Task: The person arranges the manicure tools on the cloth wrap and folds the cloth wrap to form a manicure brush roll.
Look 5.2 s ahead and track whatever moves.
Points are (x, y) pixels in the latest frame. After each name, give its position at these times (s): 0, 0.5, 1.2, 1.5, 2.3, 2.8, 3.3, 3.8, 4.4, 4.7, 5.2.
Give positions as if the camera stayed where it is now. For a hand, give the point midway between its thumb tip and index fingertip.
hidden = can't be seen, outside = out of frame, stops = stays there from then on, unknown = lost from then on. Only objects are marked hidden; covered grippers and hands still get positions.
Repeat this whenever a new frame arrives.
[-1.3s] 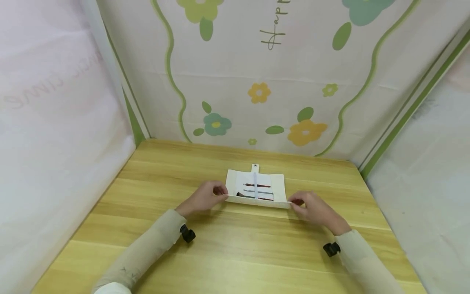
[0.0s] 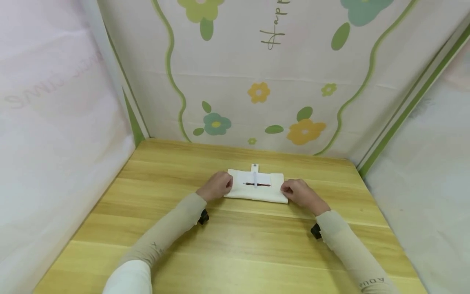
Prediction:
left hand: (229, 189) (226, 198) (229, 181) (229, 178) (246, 179) stops
right hand: (284, 194) (285, 201) (285, 186) (285, 180) (275, 169) (256, 166) (257, 163) (257, 172) (256, 177) (255, 180) (254, 181)

